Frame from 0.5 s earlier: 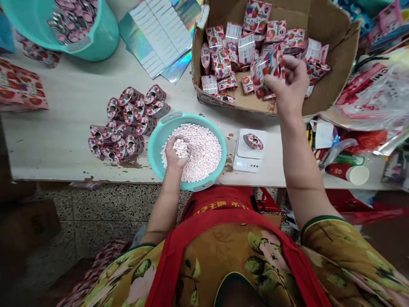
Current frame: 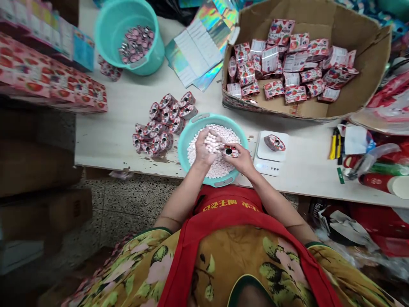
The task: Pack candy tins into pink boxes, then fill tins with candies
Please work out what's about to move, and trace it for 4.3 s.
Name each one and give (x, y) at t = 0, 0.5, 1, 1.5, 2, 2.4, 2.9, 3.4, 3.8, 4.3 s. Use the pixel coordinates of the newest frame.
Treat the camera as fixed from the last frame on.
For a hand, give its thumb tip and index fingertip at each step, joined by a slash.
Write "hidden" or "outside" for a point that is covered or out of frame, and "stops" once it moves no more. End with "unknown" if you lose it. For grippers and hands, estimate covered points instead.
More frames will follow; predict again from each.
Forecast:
strawberry-print oval candy tin: (275, 143) (275, 143) (275, 143) (275, 143) (275, 143) (275, 143) (275, 143) (275, 143) (260, 139) (233, 155)
strawberry-print oval candy tin: (229, 151) (223, 146) (224, 145) (226, 144) (226, 148) (229, 148) (227, 154) (297, 173) (286, 150) (278, 148)
left hand: (208, 125)/(213, 136) (212, 122)/(212, 133) (213, 116)/(213, 131) (221, 116)/(218, 129) (227, 120)/(222, 129) (237, 124)/(229, 130) (227, 127)/(221, 131) (259, 143)/(262, 136) (264, 131)/(263, 124) (231, 138)/(231, 140)
right hand: (223, 155)/(225, 146) (216, 152)/(218, 142) (217, 149)/(218, 140) (219, 149)/(219, 140) (220, 151)/(219, 142) (225, 152)/(224, 144) (227, 159)/(226, 149) (291, 173)/(298, 165) (284, 151)/(290, 145) (236, 155)/(239, 145)

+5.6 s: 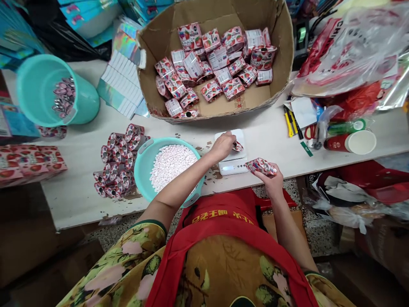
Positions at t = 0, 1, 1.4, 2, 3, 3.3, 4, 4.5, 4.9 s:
strawberry-print oval candy tin: (261, 167) (262, 167) (260, 163) (254, 157) (265, 158) (243, 147) (233, 145) (230, 143) (233, 145)
strawberry-print oval candy tin: (237, 146) (237, 146) (237, 146) (237, 146) (238, 147) (185, 145) hidden hidden hidden
left hand: (230, 145)/(235, 146) (211, 147)/(213, 144) (230, 148)/(238, 138) (178, 166)/(180, 162) (234, 149)/(239, 142) (184, 150)/(178, 140) (134, 184)/(127, 180) (182, 160)/(182, 156) (190, 166)/(191, 163)
right hand: (254, 172)/(263, 165) (254, 172)/(265, 164) (252, 168)/(263, 161) (246, 162)/(258, 154) (255, 161)/(265, 155) (237, 152)/(246, 144) (231, 148)/(240, 137) (228, 140)/(227, 139) (236, 147)/(239, 142)

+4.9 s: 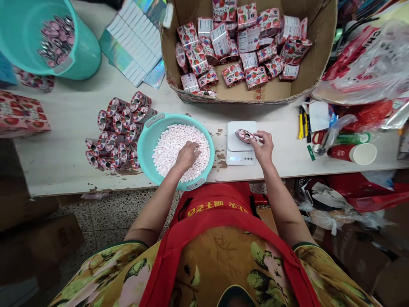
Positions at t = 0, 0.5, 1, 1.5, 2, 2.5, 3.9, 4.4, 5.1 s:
strawberry-print oval candy tin: (248, 136) (245, 137) (245, 137) (248, 135) (208, 145) (137, 169) (107, 164) (107, 165) hidden
bunch of open strawberry-print candy tins: (119, 132) (119, 132) (119, 132) (119, 132) (119, 132) (119, 132) (77, 128) (65, 129) (65, 129)
left hand: (198, 151)/(199, 147) (182, 143)/(182, 143) (183, 144)/(185, 142) (191, 147)/(192, 142) (200, 151)/(202, 136) (133, 172)/(126, 168) (113, 127)/(90, 147) (121, 161)/(91, 179) (96, 155)/(68, 160)
right hand: (251, 139)/(253, 135) (240, 216)/(228, 205) unknown

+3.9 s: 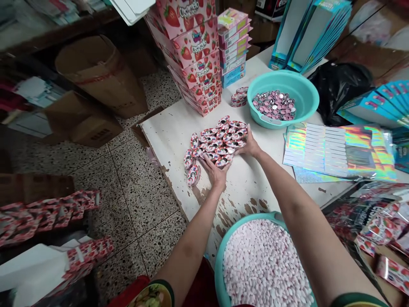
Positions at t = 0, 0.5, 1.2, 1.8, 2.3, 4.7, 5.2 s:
strawberry-print oval candy tin: hidden hidden hidden (385, 264) outside hidden hidden
left hand: (230, 161)/(203, 154) (201, 183)/(173, 171) (206, 176)/(191, 158) (283, 289)/(278, 275) (280, 276)/(272, 269) unknown

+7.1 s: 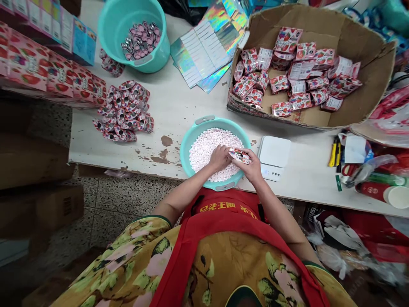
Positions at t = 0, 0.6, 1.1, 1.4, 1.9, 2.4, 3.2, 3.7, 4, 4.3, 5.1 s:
strawberry-print oval candy tin: (240, 155) (226, 154) (225, 154) (228, 154) (262, 158) (277, 149) stops
strawberry-print oval candy tin: (282, 109) (282, 109) (282, 109) (282, 109) (282, 109) (288, 108) (257, 139) (221, 153) (223, 152) (224, 153) (226, 153)
left hand: (230, 156)/(230, 152) (207, 129)/(209, 139) (218, 131)/(219, 142) (223, 131)/(223, 143) (226, 142)/(223, 138) (235, 155)/(232, 154) (214, 138)/(216, 145) (209, 129)/(212, 141) (213, 128)/(214, 140) (214, 127)/(215, 140) (220, 128)/(223, 143)
right hand: (232, 161)/(236, 151) (221, 158)/(223, 149) (221, 159)/(220, 151) (223, 159)/(222, 151) (258, 160)/(262, 150) (290, 118)/(290, 108) (251, 146)/(252, 134) (215, 160)/(216, 151) (217, 158)/(218, 150) (217, 158)/(219, 151) (223, 158)/(223, 153)

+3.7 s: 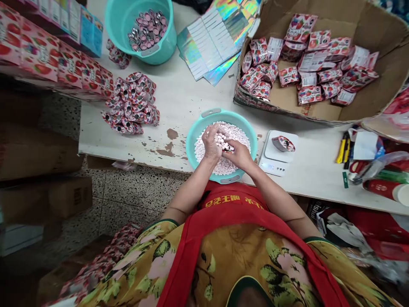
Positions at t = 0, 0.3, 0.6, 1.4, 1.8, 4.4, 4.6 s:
strawberry-print oval candy tin: (228, 148) (229, 146) (230, 147) (232, 147) (235, 148) hidden (241, 144)
left hand: (218, 122)/(219, 134) (221, 120)/(221, 133) (222, 120)/(222, 133) (228, 121)/(230, 136) (223, 117)/(226, 132) unknown
right hand: (221, 153)/(222, 145) (223, 151)/(224, 144) (223, 152)/(225, 145) (229, 152)/(229, 147) (230, 154)/(230, 144) unknown

